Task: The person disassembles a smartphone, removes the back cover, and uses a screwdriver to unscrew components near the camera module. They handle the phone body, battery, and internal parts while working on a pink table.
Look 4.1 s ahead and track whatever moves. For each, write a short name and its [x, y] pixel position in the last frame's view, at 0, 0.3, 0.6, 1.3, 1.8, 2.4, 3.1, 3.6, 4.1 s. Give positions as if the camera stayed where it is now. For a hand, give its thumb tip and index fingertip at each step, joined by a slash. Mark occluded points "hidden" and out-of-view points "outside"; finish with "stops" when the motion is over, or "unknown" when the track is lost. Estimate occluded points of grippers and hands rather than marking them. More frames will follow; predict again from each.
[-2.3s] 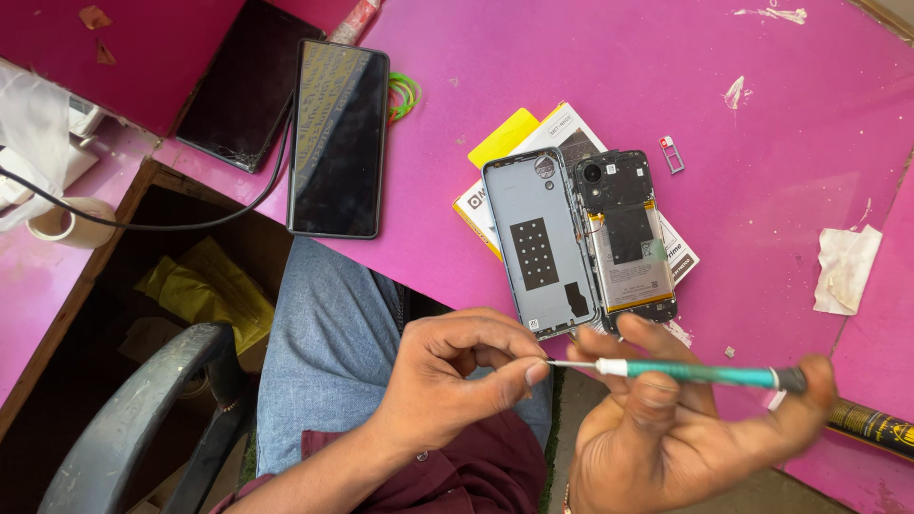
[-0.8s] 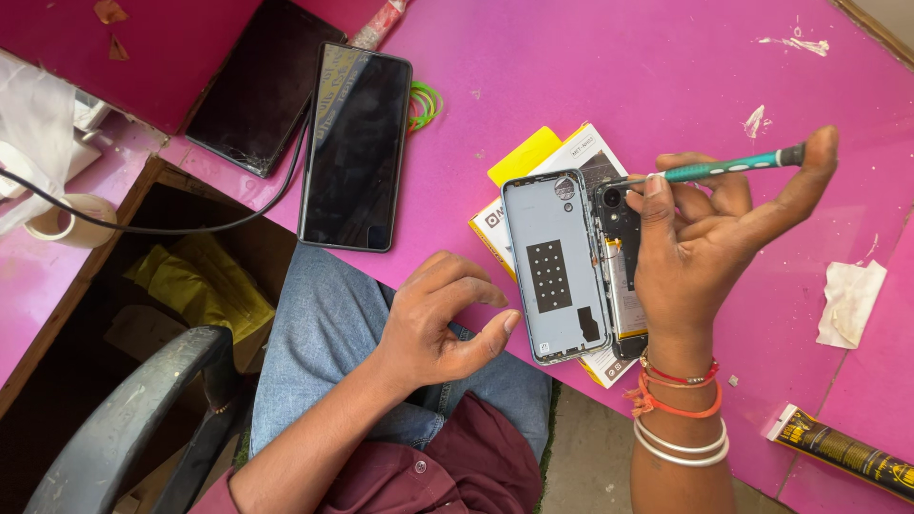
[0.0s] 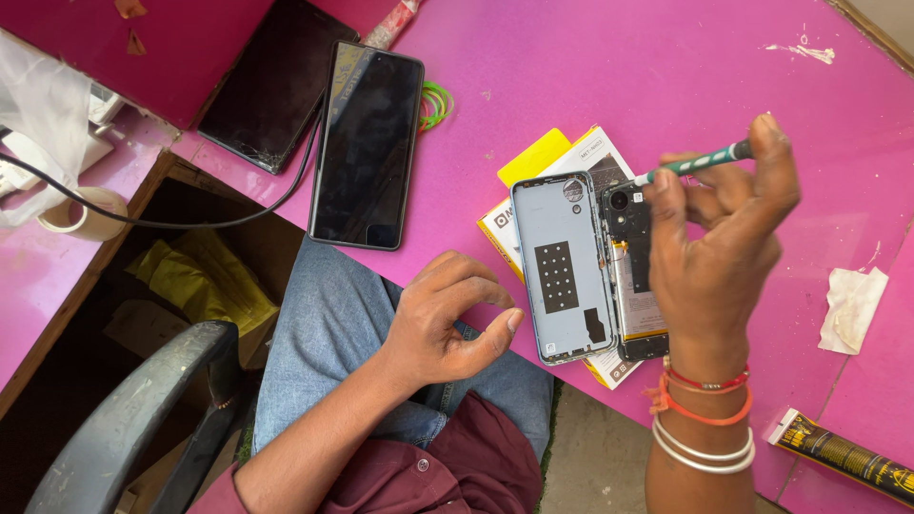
green precision screwdriver: [683, 168] [688, 165] [686, 164] [682, 168] [680, 171] [684, 188] [673, 189] [695, 204] [688, 208]
left hand: [515, 319]/[502, 304] [558, 360]/[556, 318] [636, 392]/[634, 320] [634, 378]/[625, 338] [633, 374]/[625, 341] [635, 371]/[628, 340] stops
right hand: [664, 187]/[758, 144] [658, 170]/[770, 123] [660, 184]/[773, 137] [646, 179]/[753, 123] [648, 185]/[762, 138] [646, 199]/[768, 159] [631, 200]/[745, 151] [651, 213]/[766, 167] [652, 221]/[759, 171]

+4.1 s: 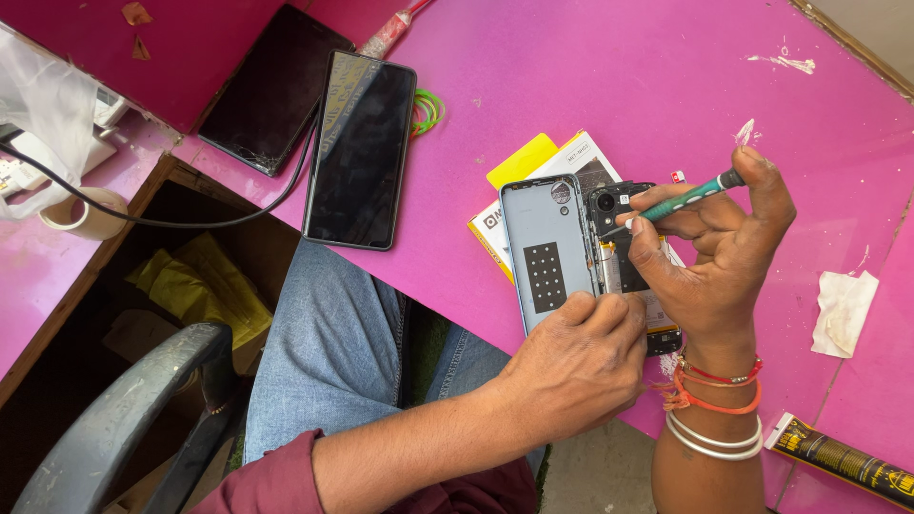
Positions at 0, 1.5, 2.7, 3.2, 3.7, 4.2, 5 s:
green precision screwdriver: [671, 206] [660, 210] [708, 203] [702, 233] [701, 223] [695, 222] [771, 222]
left hand: [621, 364]/[617, 334] [621, 368]/[619, 336] [620, 367]/[619, 332] [620, 372]/[618, 340] [620, 381]/[618, 344] [622, 381]/[621, 345] [637, 396]/[629, 334]
right hand: [637, 220]/[737, 166] [629, 226]/[727, 166] [664, 220]/[778, 161] [667, 233]/[759, 204] [680, 229]/[776, 194] [661, 234]/[779, 190] [717, 244]/[856, 214]

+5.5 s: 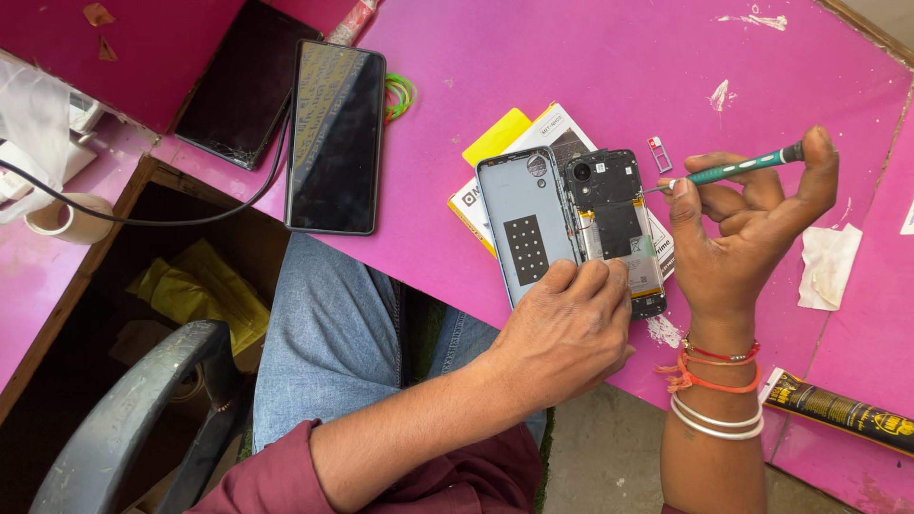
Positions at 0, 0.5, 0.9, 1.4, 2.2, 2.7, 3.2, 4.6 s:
green precision screwdriver: [721, 173] [721, 174] [715, 176] [705, 166] [724, 149] [716, 132] [711, 130] [707, 120]
right hand: [677, 182]/[805, 152] [677, 186]/[799, 158] [671, 181]/[794, 151] [667, 187]/[773, 134] [677, 164]/[795, 116] [679, 156]/[785, 109] [672, 151]/[791, 97] [668, 153]/[781, 100]

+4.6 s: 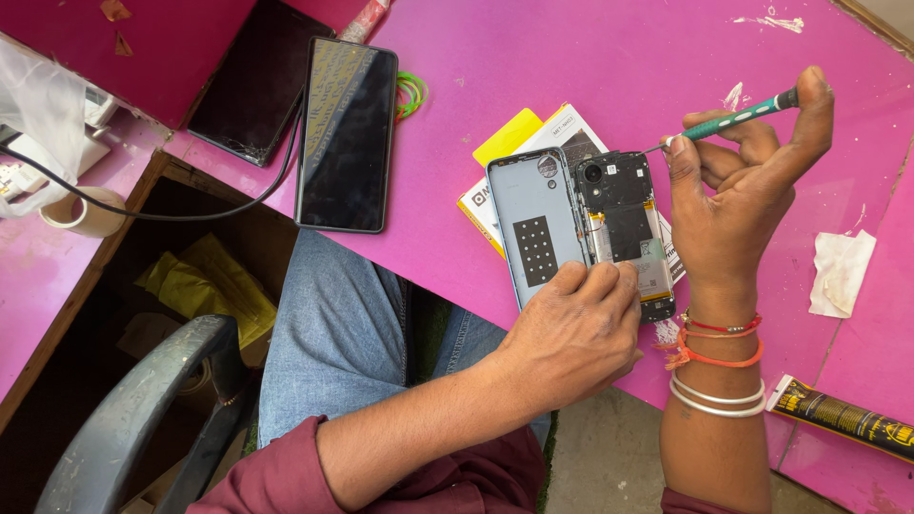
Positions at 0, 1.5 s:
right hand: [679, 157]/[796, 106] [676, 145]/[784, 83]

